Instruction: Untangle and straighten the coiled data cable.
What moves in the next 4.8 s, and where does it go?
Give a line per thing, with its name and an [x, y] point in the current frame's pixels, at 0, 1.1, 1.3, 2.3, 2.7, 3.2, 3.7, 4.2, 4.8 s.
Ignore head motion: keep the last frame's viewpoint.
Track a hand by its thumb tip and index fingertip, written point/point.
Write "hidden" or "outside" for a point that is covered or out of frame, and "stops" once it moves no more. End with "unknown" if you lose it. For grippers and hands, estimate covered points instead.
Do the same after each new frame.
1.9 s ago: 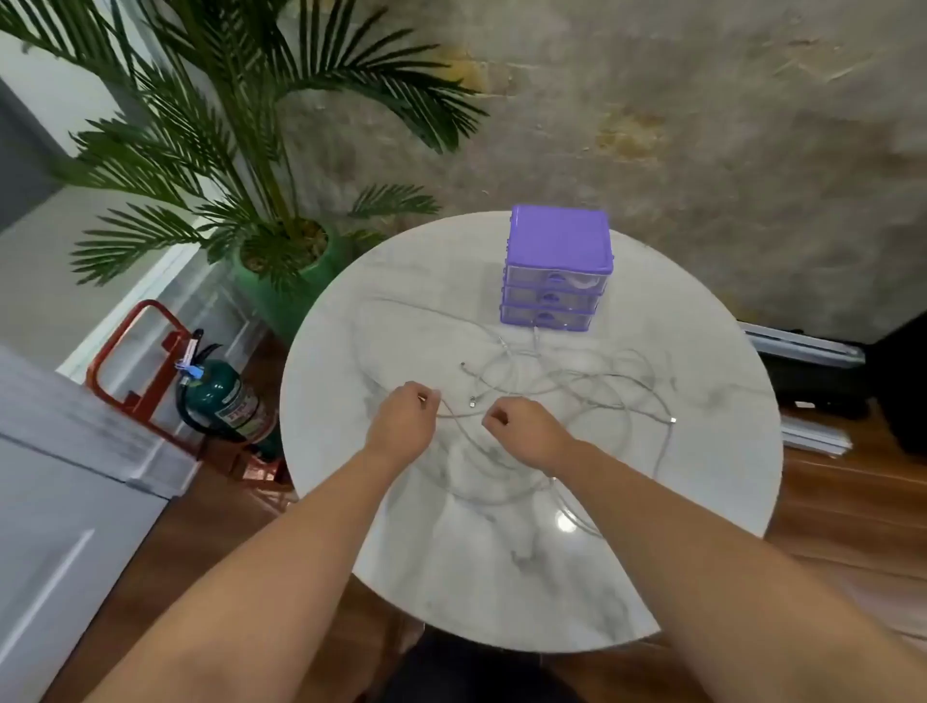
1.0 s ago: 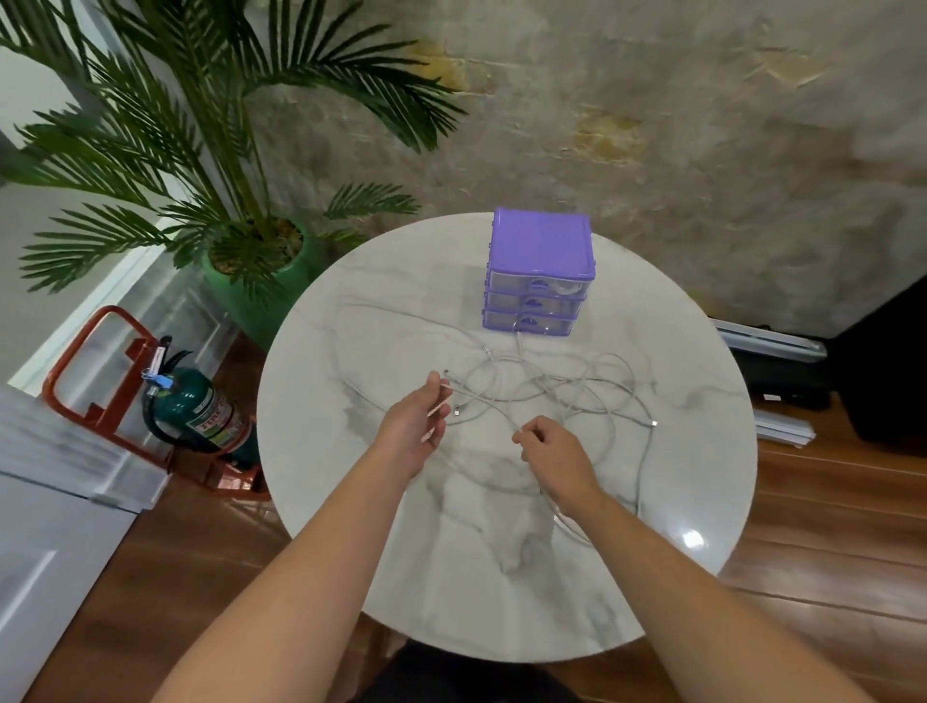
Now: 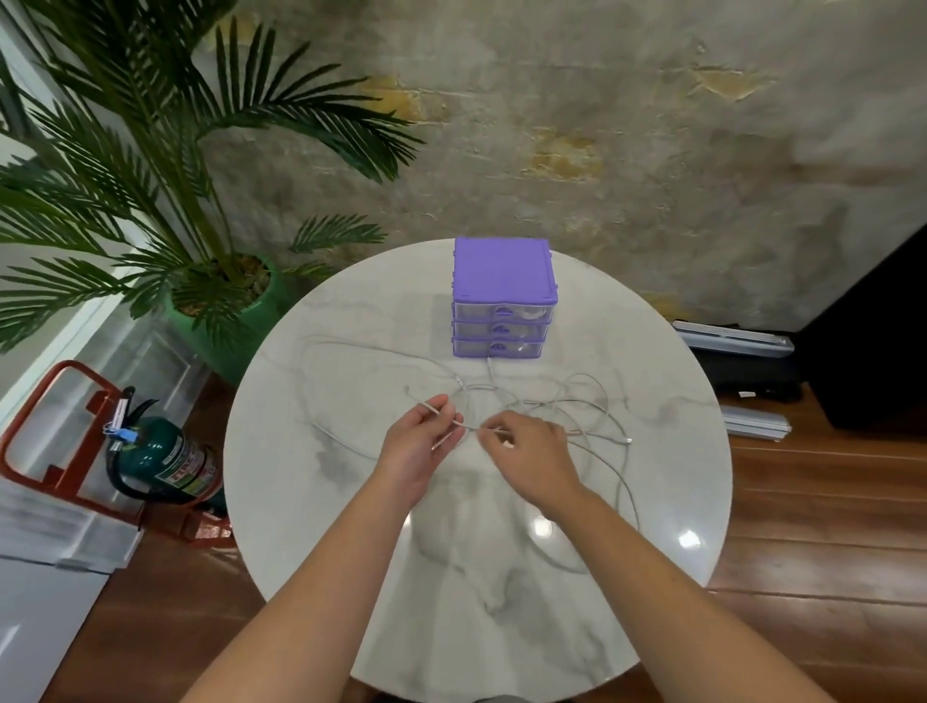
white data cable: [485, 429] [527, 449] [508, 408] [586, 357] [604, 403] [662, 390] [691, 371] [729, 437] [693, 466]
left hand: [452, 410]/[450, 400] [357, 359]/[363, 362] [426, 363]/[446, 374] [437, 366]/[451, 382] [448, 384]/[465, 403] [501, 383]/[517, 400] [557, 386]/[557, 397] [603, 387]/[602, 402] [457, 333]/[485, 346]
right hand: [482, 430]/[481, 433] [598, 455]/[595, 490] [534, 432]/[527, 444] [619, 367]/[605, 361] [634, 442]/[643, 442] [682, 450]/[674, 431] [751, 420]/[728, 411] [630, 409]/[623, 385] [535, 423]/[527, 430]

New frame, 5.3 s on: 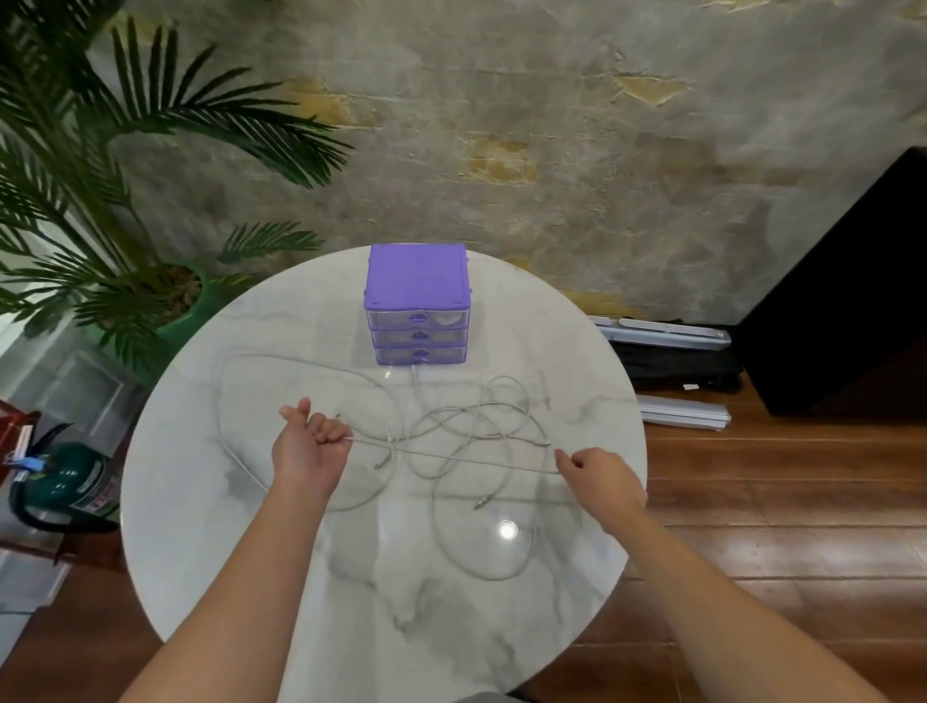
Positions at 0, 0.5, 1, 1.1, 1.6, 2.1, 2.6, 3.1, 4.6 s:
white data cable: [507, 465] [427, 499] [360, 516] [360, 514] [397, 499] [469, 483] [424, 470] [375, 440] [431, 415]
white data cable: [235, 357] [235, 357] [235, 357] [235, 357] [235, 372] [302, 370] [350, 379] [392, 432] hidden
left hand: [291, 406]/[310, 402] [252, 440]/[280, 439] [241, 462]/[274, 458] [246, 459]/[277, 456] [270, 437]/[297, 431] [278, 409]/[314, 401] [256, 410]/[275, 415] [235, 412]/[250, 415] [421, 402]/[422, 429]
right hand: [563, 448]/[586, 487] [452, 468]/[467, 481] [360, 472]/[387, 483] [377, 472]/[396, 475] [370, 404]/[365, 412] [312, 442]/[314, 439] [352, 424]/[384, 435] [408, 436]/[431, 469] [443, 416]/[452, 431]

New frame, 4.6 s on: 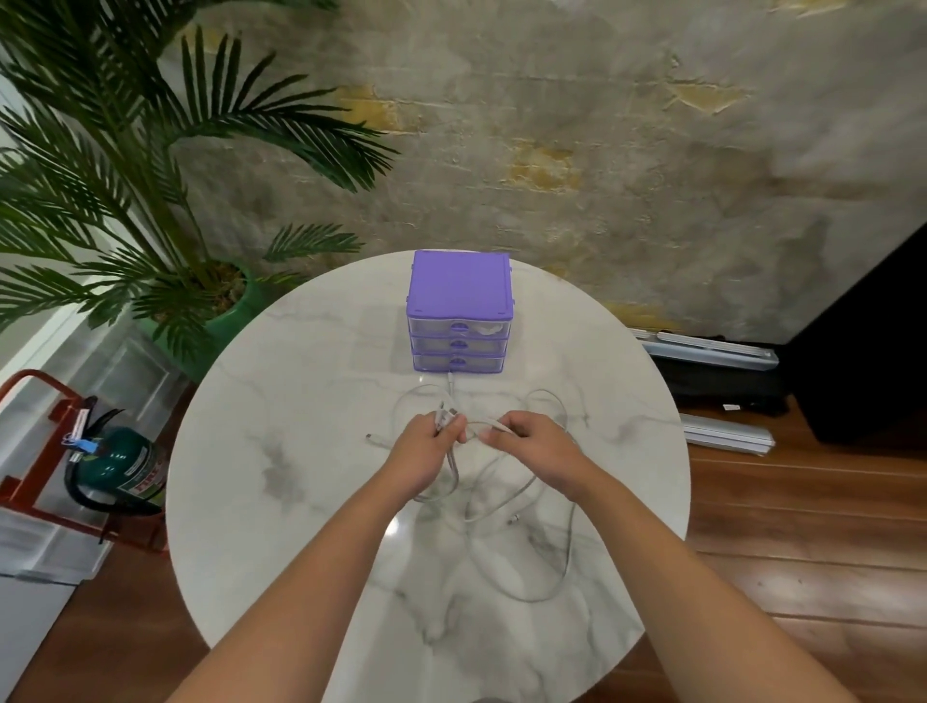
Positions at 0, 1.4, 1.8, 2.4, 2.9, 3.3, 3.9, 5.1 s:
white data cable: [471, 428] [503, 406] [507, 409] [516, 439] [522, 401] [529, 365] [525, 401] [527, 403]
left hand: [460, 414]/[462, 442] [390, 398]/[405, 418] [390, 400]/[405, 419] [375, 410]/[391, 429] [361, 413]/[377, 430] [366, 402]/[381, 417] [357, 403]/[375, 419] [440, 381]/[437, 404]
right hand: [483, 430]/[491, 445] [577, 431]/[566, 458] [580, 428]/[593, 494] [591, 481]/[590, 518] [610, 443]/[587, 457] [617, 396]/[587, 407] [628, 451]/[612, 452] [605, 424]/[604, 393]

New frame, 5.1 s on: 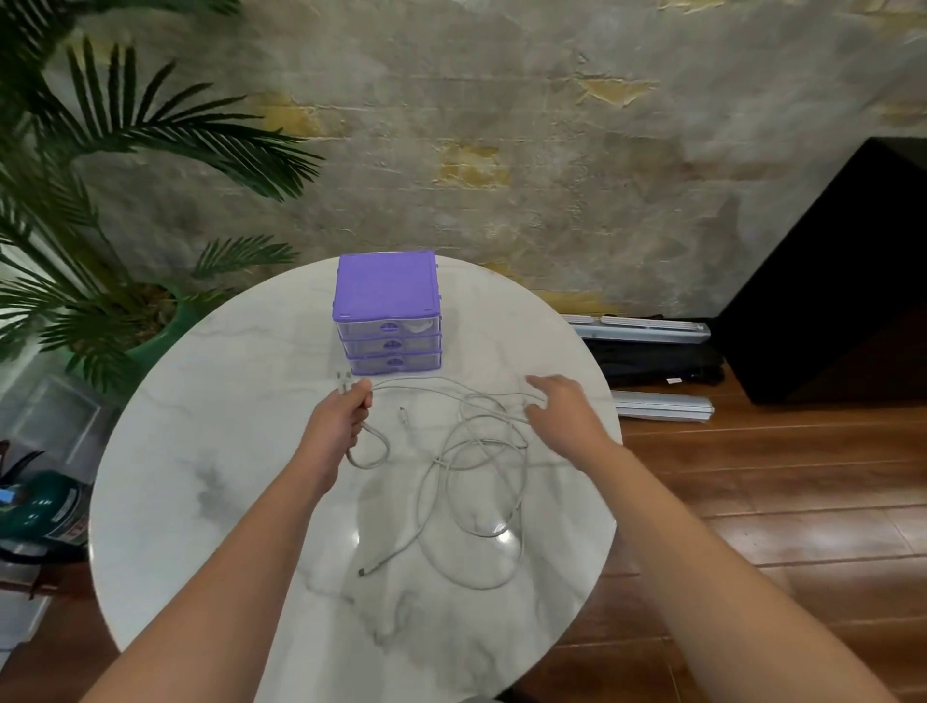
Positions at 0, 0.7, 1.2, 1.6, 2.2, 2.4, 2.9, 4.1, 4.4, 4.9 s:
white data cable: [456, 394] [486, 399] [508, 414] [450, 407] [440, 444] [402, 434] [414, 457] [373, 512] [373, 512] [370, 500]
white data cable: [449, 457] [449, 457] [449, 457] [449, 457] [449, 457] [449, 457] [449, 457] [440, 445] [430, 443] [424, 440]
left hand: [366, 381]/[365, 404] [400, 375]/[399, 397] [420, 396]/[421, 418] [443, 388]/[448, 413] [276, 364]/[304, 392] [264, 369]/[296, 397] [258, 401]/[275, 421] [243, 431]/[261, 427] [253, 415]/[281, 405] [257, 405]/[283, 402]
right hand: [533, 406]/[531, 377] [550, 391]/[563, 438] [600, 408]/[602, 435] [458, 380]/[462, 410] [523, 437]/[524, 453] [411, 425]/[416, 444] [480, 434]/[503, 479] [382, 455]/[384, 457] [336, 437]/[331, 434] [320, 443]/[325, 444]

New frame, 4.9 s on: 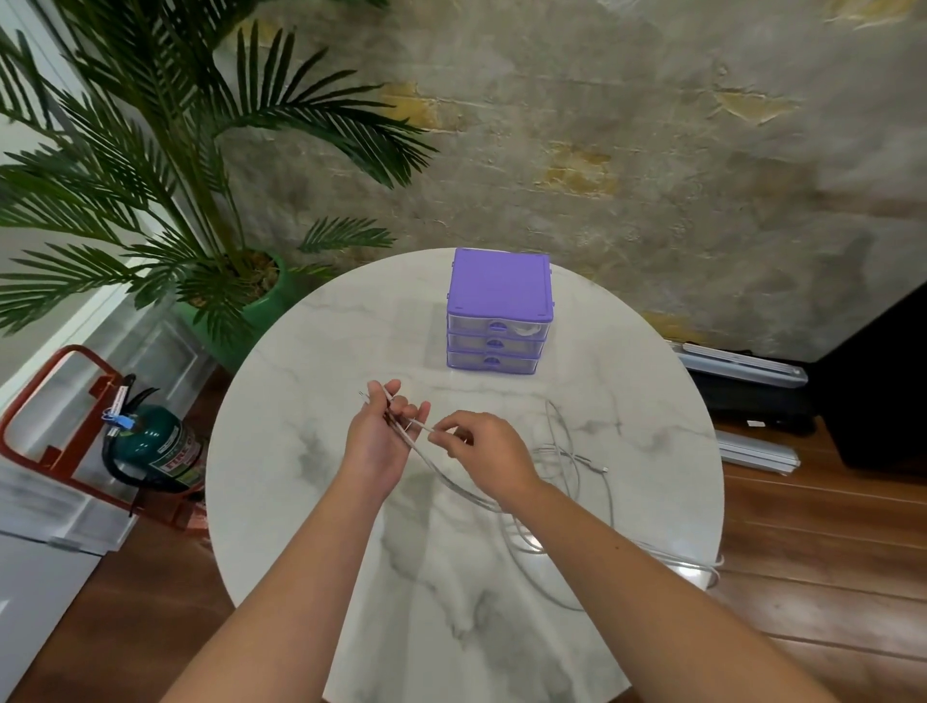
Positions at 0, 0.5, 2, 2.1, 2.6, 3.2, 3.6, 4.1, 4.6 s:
white data cable: [471, 496] [499, 479] [481, 448] [482, 449] [507, 432] [536, 433] [539, 428] [527, 431] [528, 418]
white data cable: [550, 449] [512, 430] hidden hidden hidden hidden hidden hidden hidden
left hand: [377, 384]/[402, 385] [354, 380]/[375, 388] [324, 383]/[343, 393] [320, 382]/[335, 392] [488, 404]/[492, 404] [531, 433]/[515, 446] [483, 407]/[476, 422] [457, 410]/[461, 423] [455, 402]/[461, 414]
right hand: [431, 431]/[433, 432] [539, 430]/[536, 434] [541, 452]/[555, 494] [558, 445]/[579, 497] [538, 423]/[530, 450] [545, 417]/[542, 450] [604, 455]/[585, 475] [615, 393]/[600, 385] [587, 449]/[586, 440]

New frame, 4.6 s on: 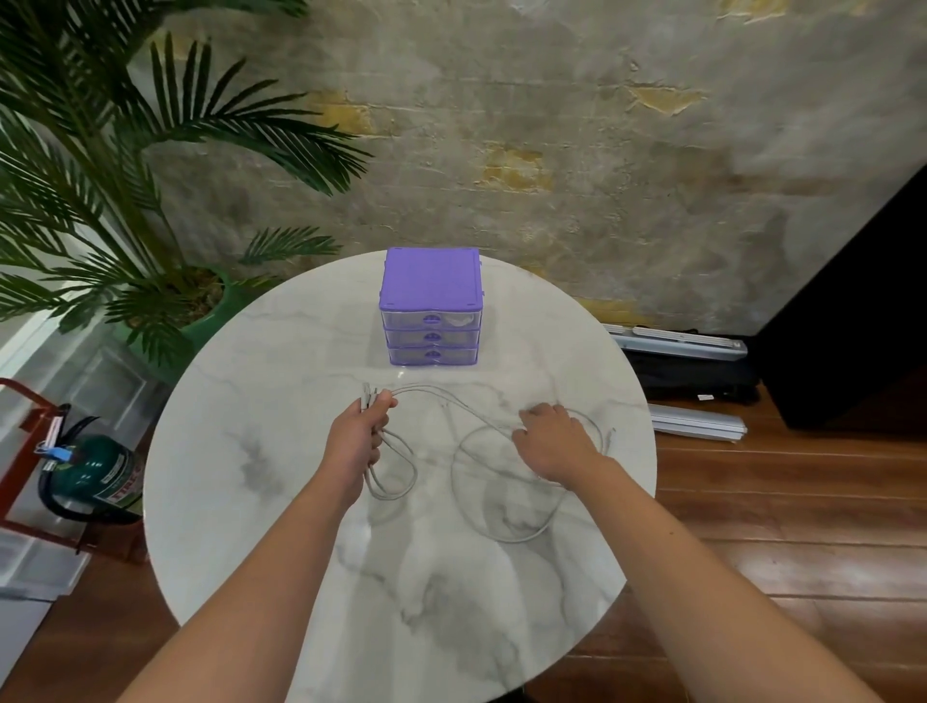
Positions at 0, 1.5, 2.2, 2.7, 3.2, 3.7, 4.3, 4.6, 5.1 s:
white data cable: [461, 403] [480, 395] [516, 385] [530, 404] [483, 382] [523, 382] [523, 415] [501, 439] [457, 434]
left hand: [387, 393]/[394, 404] [341, 386]/[352, 397] [351, 377]/[360, 389] [389, 396]/[396, 407] [449, 374]/[446, 389] [475, 369]/[472, 382] [524, 408]/[522, 424] [424, 344]/[445, 368] [315, 351]/[331, 373]
right hand: [519, 426]/[522, 420] [575, 433]/[586, 474] [634, 426]/[622, 442] [651, 463]/[644, 472] [513, 371]/[500, 364] [585, 372]/[596, 422] [535, 385]/[538, 430] [569, 390]/[579, 434] [511, 432]/[515, 458]

